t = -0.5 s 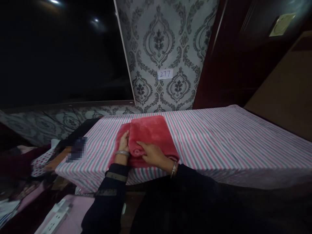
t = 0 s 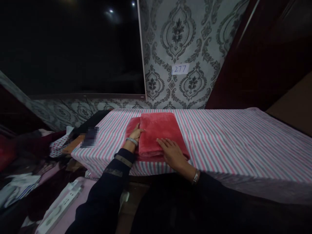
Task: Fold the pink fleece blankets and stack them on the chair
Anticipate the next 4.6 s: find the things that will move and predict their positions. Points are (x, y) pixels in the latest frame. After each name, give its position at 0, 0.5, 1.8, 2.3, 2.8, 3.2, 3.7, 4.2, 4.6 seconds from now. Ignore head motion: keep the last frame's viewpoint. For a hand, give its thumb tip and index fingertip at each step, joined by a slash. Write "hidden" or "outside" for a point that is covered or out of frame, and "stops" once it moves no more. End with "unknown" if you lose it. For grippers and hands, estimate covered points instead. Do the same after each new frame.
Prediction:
pink fleece blanket: (157, 135) (153, 135) (151, 134) (179, 139) (180, 143) (184, 134) (177, 133) stops
left hand: (147, 129)/(141, 121) (137, 131)/(134, 121) (136, 127)/(135, 126) (166, 153)/(163, 149) (145, 133)/(147, 135) (158, 133)/(155, 126) (150, 138)/(147, 137) (152, 137)/(148, 130) (150, 141)/(147, 136)
right hand: (167, 153)/(157, 140) (153, 153)/(145, 144) (170, 143)/(168, 135) (209, 110)/(208, 109) unknown

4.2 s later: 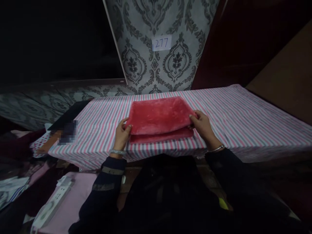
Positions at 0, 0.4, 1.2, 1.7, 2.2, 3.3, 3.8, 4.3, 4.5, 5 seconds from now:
left hand: (133, 125)/(129, 119) (131, 130)/(130, 125) (162, 137)/(169, 126) (145, 98)/(143, 90) (146, 105)/(143, 103) (143, 104)/(144, 102) (148, 111)/(149, 112) (140, 130)/(138, 123) (140, 128)/(138, 122) (187, 133)/(186, 122)
right hand: (187, 115)/(187, 115) (194, 122)/(193, 122) (191, 130)/(191, 124) (173, 92)/(174, 84) (167, 102)/(168, 102) (169, 100)/(168, 101) (173, 118)/(172, 113) (188, 127)/(184, 121) (194, 125)/(189, 119) (202, 124)/(191, 121)

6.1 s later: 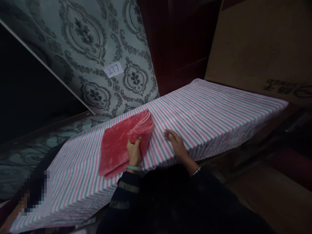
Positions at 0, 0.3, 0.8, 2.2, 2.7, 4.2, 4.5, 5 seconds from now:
pink fleece blanket: (124, 143) (124, 142) (131, 141) (134, 142) (132, 144) stops
left hand: (141, 137)/(138, 135) (138, 138)/(135, 135) (156, 153)/(155, 140) (118, 169)/(120, 155) (112, 145)/(115, 135) (142, 160)/(138, 146) (145, 164)/(142, 149) (143, 164)/(140, 150)
right hand: (169, 134)/(164, 130) (168, 134)/(164, 132) (171, 134)/(169, 129) (162, 145)/(151, 140) (134, 129)/(131, 122) (125, 136)/(123, 130) (126, 139)/(121, 134) (127, 127)/(126, 124)

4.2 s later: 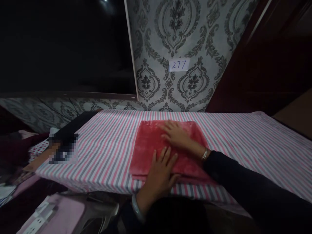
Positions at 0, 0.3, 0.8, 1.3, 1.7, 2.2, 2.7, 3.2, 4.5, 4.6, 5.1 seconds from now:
left hand: (179, 176)/(178, 156) (177, 180)/(179, 162) (176, 180)/(179, 162) (164, 180)/(161, 161) (162, 180)/(162, 162) (157, 176)/(159, 160) (198, 152)/(203, 142) (194, 127)/(195, 123) (175, 140)/(179, 131) (173, 132)/(176, 126) (165, 121)/(164, 118)
right hand: (163, 135)/(161, 128) (160, 139)/(155, 130) (162, 126)/(160, 121) (141, 147)/(135, 140) (143, 127)/(141, 123) (161, 148)/(156, 137) (182, 164)/(179, 150) (184, 165)/(180, 148) (174, 165)/(165, 154) stops

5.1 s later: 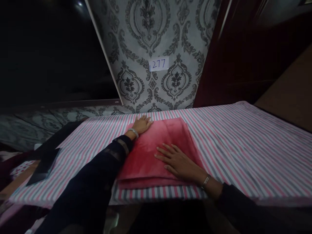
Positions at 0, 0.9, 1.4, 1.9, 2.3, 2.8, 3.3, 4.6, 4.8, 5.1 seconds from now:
left hand: (153, 123)/(153, 119) (151, 179)/(151, 162) (153, 181)/(151, 163) (145, 183)/(149, 172) (131, 170)/(136, 159) (162, 165)/(158, 150) (162, 182)/(158, 162) (153, 176)/(148, 157) (150, 186)/(146, 165) (134, 181)/(137, 163)
right hand: (165, 166)/(154, 156) (128, 141)/(126, 135) (128, 129)/(128, 125) (138, 164)/(132, 154) (145, 193)/(140, 171) (181, 162)/(179, 148) (191, 168)/(184, 154) (184, 164)/(180, 150) (189, 179)/(186, 157) (201, 177)/(191, 157)

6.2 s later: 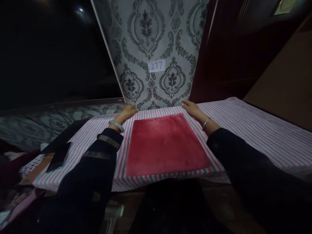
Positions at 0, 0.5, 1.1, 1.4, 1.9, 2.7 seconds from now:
left hand: (139, 109)/(138, 106) (155, 126)/(151, 121) (147, 130)/(143, 124) (148, 134)/(145, 128) (158, 130)/(155, 123) (180, 149)/(188, 142)
right hand: (181, 104)/(179, 101) (169, 123)/(169, 119) (170, 123)/(169, 119) (169, 123)/(169, 119) (169, 122)/(168, 118) (167, 124)/(164, 119)

